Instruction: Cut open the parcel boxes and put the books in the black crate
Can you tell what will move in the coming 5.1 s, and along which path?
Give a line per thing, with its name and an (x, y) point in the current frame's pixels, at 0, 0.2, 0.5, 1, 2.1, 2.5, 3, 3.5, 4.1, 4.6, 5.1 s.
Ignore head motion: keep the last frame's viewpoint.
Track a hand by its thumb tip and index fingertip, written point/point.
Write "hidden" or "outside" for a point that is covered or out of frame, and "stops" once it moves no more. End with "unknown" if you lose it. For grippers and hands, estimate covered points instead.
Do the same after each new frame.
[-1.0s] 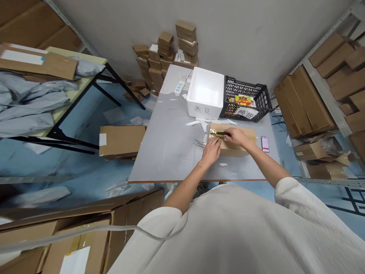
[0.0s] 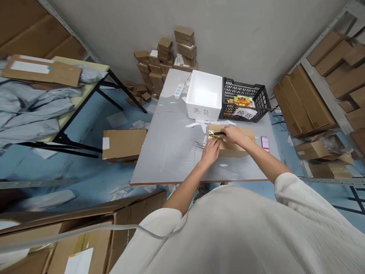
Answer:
black and yellow utility knife: (219, 133) (219, 133) (218, 133) (221, 135) (225, 136) (231, 136) (242, 137) (262, 139) (265, 142) (261, 140) (256, 138)
left hand: (218, 148)/(222, 142) (218, 148)/(222, 141) (218, 148)/(223, 141) (217, 148)/(222, 142) (217, 148)/(221, 142) (217, 148)/(221, 142) (220, 147)/(221, 140) (219, 146)/(219, 138) (239, 151)/(240, 140) (237, 152)/(239, 139) (236, 152)/(239, 140)
right hand: (223, 135)/(222, 135) (224, 135)/(222, 135) (224, 135)/(222, 135) (226, 135)/(225, 135) (230, 137)/(229, 137) (236, 137)/(235, 137) (247, 137)/(245, 137) (267, 141)/(264, 140) (267, 145)/(265, 145) (263, 142)/(261, 143) (260, 139)/(256, 138)

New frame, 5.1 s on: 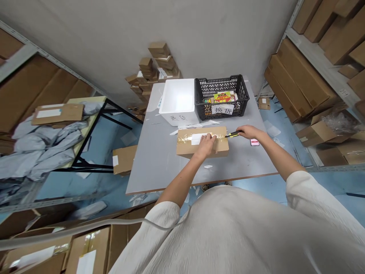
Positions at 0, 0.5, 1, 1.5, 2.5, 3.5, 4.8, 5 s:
taped cardboard parcel box: (202, 142) (203, 143) (203, 142) (203, 141) (203, 141) (205, 144) (210, 141) (210, 141)
black and yellow utility knife: (234, 134) (239, 140) (240, 146) (241, 140) (236, 141) (212, 128) (221, 128) (221, 123)
left hand: (215, 153)/(216, 140) (215, 154)/(216, 141) (216, 152)/(217, 139) (217, 142)/(215, 130) (215, 137)/(215, 128) (201, 154)/(201, 146) (220, 151)/(211, 139) (225, 156)/(214, 139)
right hand: (238, 134)/(236, 134) (237, 142)/(242, 144) (236, 146)/(239, 149) (241, 141)/(241, 142) (237, 144)/(234, 138) (213, 132)/(213, 128) (220, 133)/(222, 130) (219, 126)/(221, 124)

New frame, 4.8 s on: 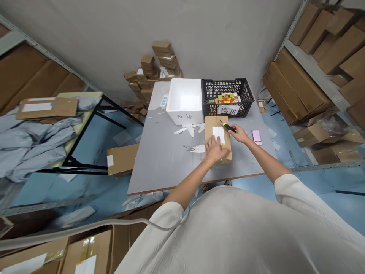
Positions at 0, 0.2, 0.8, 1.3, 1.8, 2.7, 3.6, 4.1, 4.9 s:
taped cardboard parcel box: (218, 139) (218, 139) (211, 142) (208, 146) stops
black and yellow utility knife: (229, 127) (228, 122) (235, 129) (236, 139) (242, 136) (239, 136) (246, 149) (244, 143) (239, 144)
left hand: (228, 148)/(219, 137) (233, 153)/(222, 137) (204, 157)/(215, 141) (219, 155)/(220, 142) (220, 156)/(221, 143) (220, 157)/(221, 146) (219, 155)/(221, 144) (219, 143)/(219, 135) (219, 141)/(219, 131)
right hand: (228, 131)/(229, 128) (226, 125)/(227, 123) (234, 132)/(235, 131) (235, 138)/(237, 142) (242, 139)/(243, 140) (240, 139)/(242, 137) (241, 149)/(245, 150) (242, 141)/(242, 143) (241, 147)/(236, 143)

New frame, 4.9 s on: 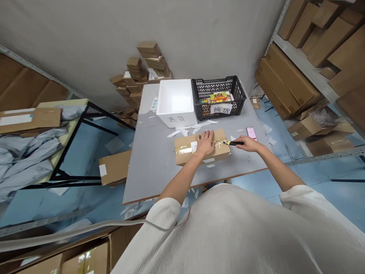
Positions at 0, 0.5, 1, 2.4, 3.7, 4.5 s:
taped cardboard parcel box: (202, 147) (202, 147) (202, 147) (202, 147) (201, 138) (200, 139)
black and yellow utility knife: (234, 143) (235, 143) (234, 143) (235, 139) (241, 150) (227, 146)
left hand: (213, 141)/(213, 131) (214, 141)/(214, 132) (214, 142)/(214, 132) (208, 145)/(209, 138) (191, 131)/(189, 127) (184, 141)/(178, 142)
right hand: (236, 146)/(231, 142) (235, 145)/(232, 141) (235, 145)/(232, 140) (234, 142)/(234, 138) (241, 154)/(242, 154) (224, 142)/(228, 144)

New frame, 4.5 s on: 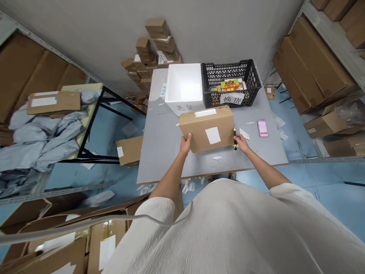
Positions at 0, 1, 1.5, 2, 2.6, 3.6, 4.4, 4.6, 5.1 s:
taped cardboard parcel box: (208, 129) (211, 134) (210, 139) (211, 143) (210, 133) stops
black and yellow utility knife: (235, 139) (239, 144) (243, 140) (244, 130) (232, 116) (196, 131) (195, 131) (195, 131) (200, 130)
left hand: (192, 131)/(186, 131) (193, 147)/(190, 144) (191, 152)/(185, 147) (186, 145)/(180, 139) (191, 143)/(196, 138) stops
right hand: (233, 135)/(236, 137) (235, 140)/(238, 141) (239, 137)/(242, 138) (241, 126)/(243, 128) (232, 117)/(230, 119) (195, 134)/(197, 131) (196, 132)/(199, 132) (197, 132)/(199, 131) (202, 132)/(203, 131)

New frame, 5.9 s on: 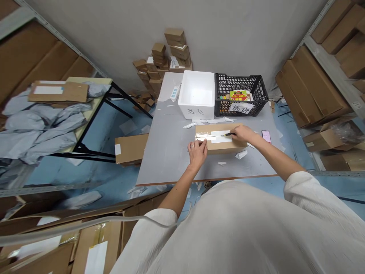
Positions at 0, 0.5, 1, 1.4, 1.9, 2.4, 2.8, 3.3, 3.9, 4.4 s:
black and yellow utility knife: (230, 134) (239, 133) (257, 133) (261, 135) (256, 135) (251, 133) (251, 134) (262, 143) (253, 137) (252, 136)
left hand: (205, 146)/(207, 140) (203, 146)/(205, 140) (202, 144)/(204, 138) (234, 148)/(232, 136) (235, 147)/(233, 135) (233, 149)/(233, 136) (233, 149)/(234, 136) (234, 146)/(233, 132) (231, 135)/(231, 123) (231, 133)/(230, 125)
right hand: (232, 135)/(232, 136) (242, 134)/(240, 135) (259, 134)/(258, 135) (262, 136)/(261, 139) (255, 138)/(257, 139) (254, 135)/(252, 136) (250, 137)/(253, 138) (257, 141)/(258, 143) (253, 140)/(249, 136) (252, 138)/(249, 133)

